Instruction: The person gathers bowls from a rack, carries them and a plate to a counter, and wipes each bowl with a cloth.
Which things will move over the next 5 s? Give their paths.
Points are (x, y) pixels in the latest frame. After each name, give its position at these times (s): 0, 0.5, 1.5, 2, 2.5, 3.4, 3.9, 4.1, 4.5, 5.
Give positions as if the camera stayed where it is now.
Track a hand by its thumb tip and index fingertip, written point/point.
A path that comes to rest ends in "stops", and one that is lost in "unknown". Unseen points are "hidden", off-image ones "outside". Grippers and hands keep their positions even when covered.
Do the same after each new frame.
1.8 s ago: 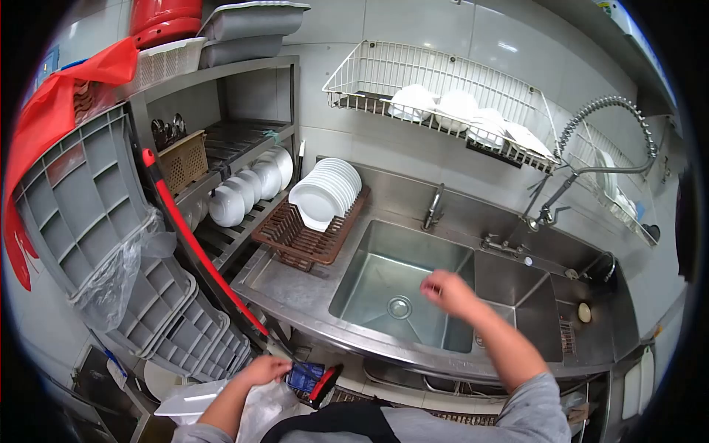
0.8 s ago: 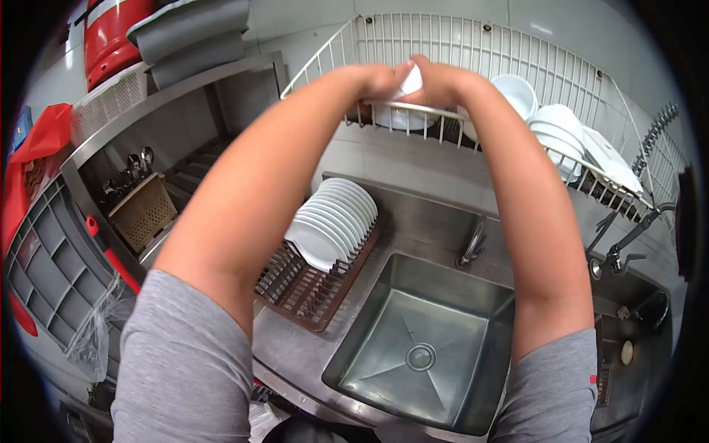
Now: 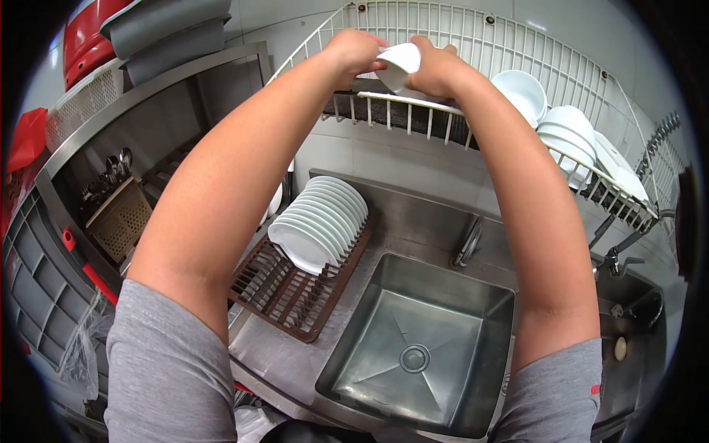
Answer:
stack of white bowls: (395, 66) (381, 78) (301, 326) (286, 353) (305, 359) (309, 345) (301, 344) (302, 345) (303, 347) (305, 350)
white bowl: (493, 127) (493, 127) (493, 127) (496, 105) (311, 318) hidden hidden hidden hidden hidden
white bowl: (520, 96) (520, 96) (520, 96) (520, 96) (520, 96) (497, 84) (466, 83) (460, 83) (480, 65) (477, 93)
left hand: (374, 50)/(385, 42) (376, 59)/(373, 57) (238, 315)/(313, 299) (229, 330)/(298, 325) (246, 323)/(316, 314) (261, 327)/(313, 324) (256, 327)/(307, 325) unknown
right hand: (398, 86)/(413, 40) (373, 81)/(387, 47) (327, 317)/(330, 280) (509, 104)/(509, 98) (331, 273)/(321, 253) (509, 85)/(506, 77) (466, 88)/(477, 84) (465, 94)/(475, 90) (473, 53)/(477, 56) (472, 46)/(480, 62)

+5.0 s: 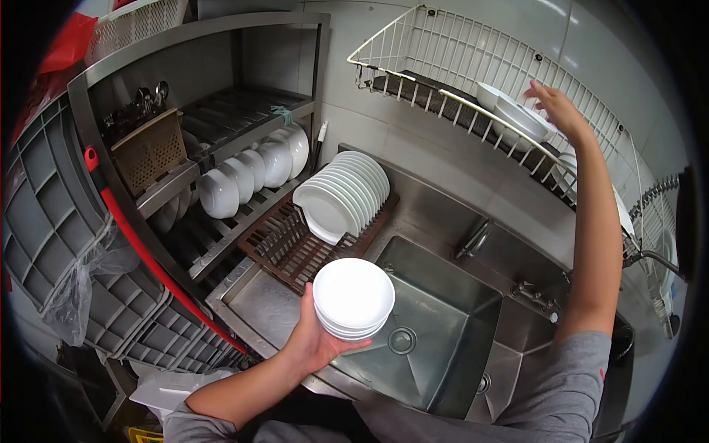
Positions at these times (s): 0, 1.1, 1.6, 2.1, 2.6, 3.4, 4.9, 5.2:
stack of white bowls: (352, 299) (361, 316) (365, 297) (345, 290) (328, 285) (336, 320) (358, 317) (346, 316)
white bowl: (522, 117) (368, 295) hidden hidden hidden hidden hidden hidden
white bowl: hidden (533, 123) (530, 119) (496, 83) (496, 94) (346, 298) hidden hidden
white bowl: (489, 96) (489, 96) (489, 96) (489, 96) (495, 103) (340, 319) hidden hidden
small stack of white bowls: (565, 174) (565, 174) (565, 174) (565, 174) (565, 174) (565, 174) (576, 173) (561, 156)
left hand: (308, 280)/(352, 285) (313, 285)/(357, 289) (316, 282)/(356, 285) (299, 278)/(336, 279) (280, 277)/(322, 278) (287, 302)/(334, 302) (333, 310)/(362, 312) (309, 305)/(348, 308)
right hand: (529, 83)/(530, 95) (380, 272)/(370, 245) (534, 134)/(539, 125) (510, 86)/(512, 83) (501, 99)/(502, 87) (385, 342)/(371, 338) (581, 171)/(579, 145) (557, 150)/(564, 122)

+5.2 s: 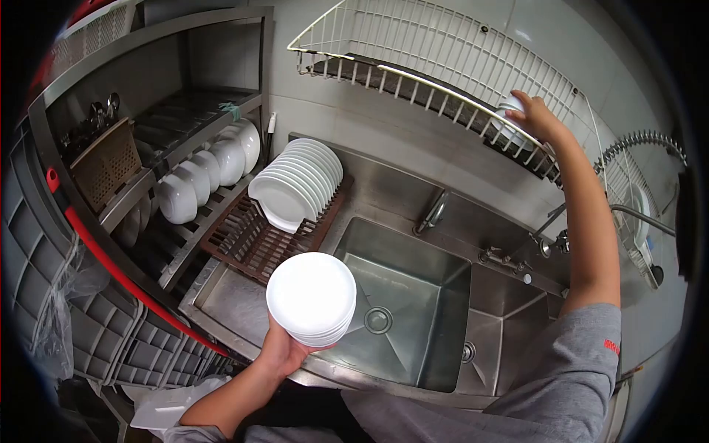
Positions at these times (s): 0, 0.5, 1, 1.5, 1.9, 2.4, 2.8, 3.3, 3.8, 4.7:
stack of white bowls: (311, 299) (297, 295) (302, 298) (304, 293) (304, 296) (304, 307) (285, 356) (287, 393) (295, 395) (293, 385)
small stack of white bowls: (512, 120) (513, 119) (510, 113) (511, 103) (528, 96) (421, 187) (244, 364) hidden hidden hidden
left hand: (273, 293)/(313, 291) (262, 292)/(297, 288) (278, 293)/(306, 291) (268, 289)/(300, 286) (272, 290)/(302, 288) (259, 303)/(289, 298) (258, 335)/(282, 328) (288, 328)/(317, 348) (342, 340)/(353, 357) (337, 349)/(349, 359)
right hand: (506, 114)/(512, 87) (528, 148)/(510, 88) (517, 118)/(518, 85) (517, 93)/(512, 79) (546, 93)/(531, 72) (432, 174)/(431, 162) (278, 330)/(266, 318) (284, 376)/(248, 366) (294, 381)/(278, 341) (489, 127)/(500, 99)

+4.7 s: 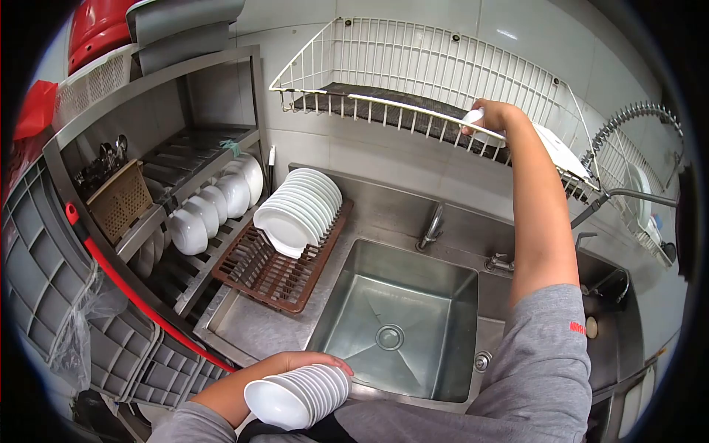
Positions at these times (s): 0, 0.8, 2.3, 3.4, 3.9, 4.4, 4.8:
white bowl: (479, 120) (482, 134) (464, 120) (518, 143) (507, 135) (540, 134) (484, 228)
right hand: (465, 135)/(475, 106) (467, 140)/(471, 110) (466, 98)/(470, 105) (505, 130)/(505, 135) (494, 135)/(493, 125) (520, 112)/(525, 118) (553, 110)/(537, 95)

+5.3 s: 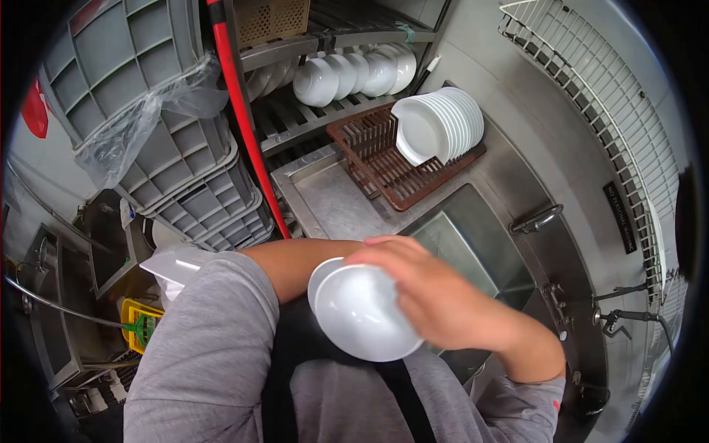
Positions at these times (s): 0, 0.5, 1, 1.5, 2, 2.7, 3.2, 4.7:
stack of white bowls: (343, 293) (349, 300) (353, 289) (353, 289) (352, 291) (353, 290) (335, 299) (267, 435)
white rectangular plates: (668, 243) (668, 243) (655, 236) (654, 236) (655, 238) (661, 221) (655, 125) hidden
left hand: (412, 272)/(418, 288) (419, 280)/(421, 298) (415, 277)/(414, 294) (413, 274)/(414, 291) (409, 274)/(413, 290) (410, 272)/(414, 288) (397, 277)/(402, 293) (253, 411)/(267, 409)
right hand: (409, 292)/(355, 256) (373, 286)/(341, 254) (664, 224)/(668, 241) (660, 227)/(661, 250) (660, 228)/(663, 255) (659, 212)/(669, 229) unknown

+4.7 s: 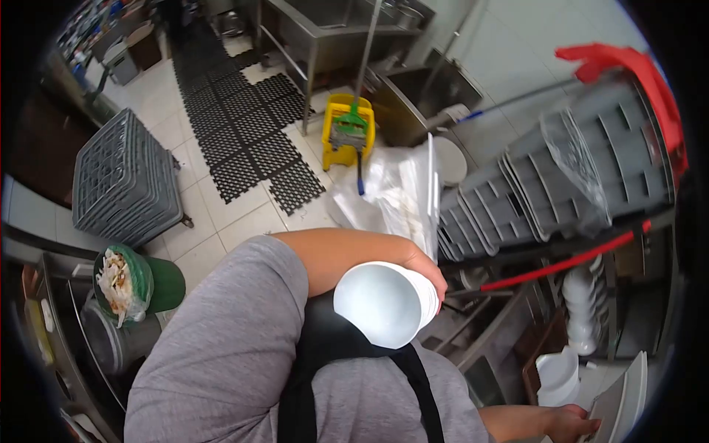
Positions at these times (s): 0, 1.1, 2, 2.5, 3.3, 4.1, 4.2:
stack of white bowls: (384, 303) (197, 77) (187, 24) (162, 24) (131, 26) (107, 31) (102, 34)
white rectangular plates: (620, 403) outside outside outside outside outside outside
left hand: (443, 299)/(439, 311) (226, 49)/(233, 55) (205, 7)/(209, 10) (177, 9)/(181, 11) (139, 15)/(141, 15) (112, 22)/(115, 21) (107, 26)/(109, 25)
right hand: (603, 422)/(603, 434) outside outside outside outside outside outside

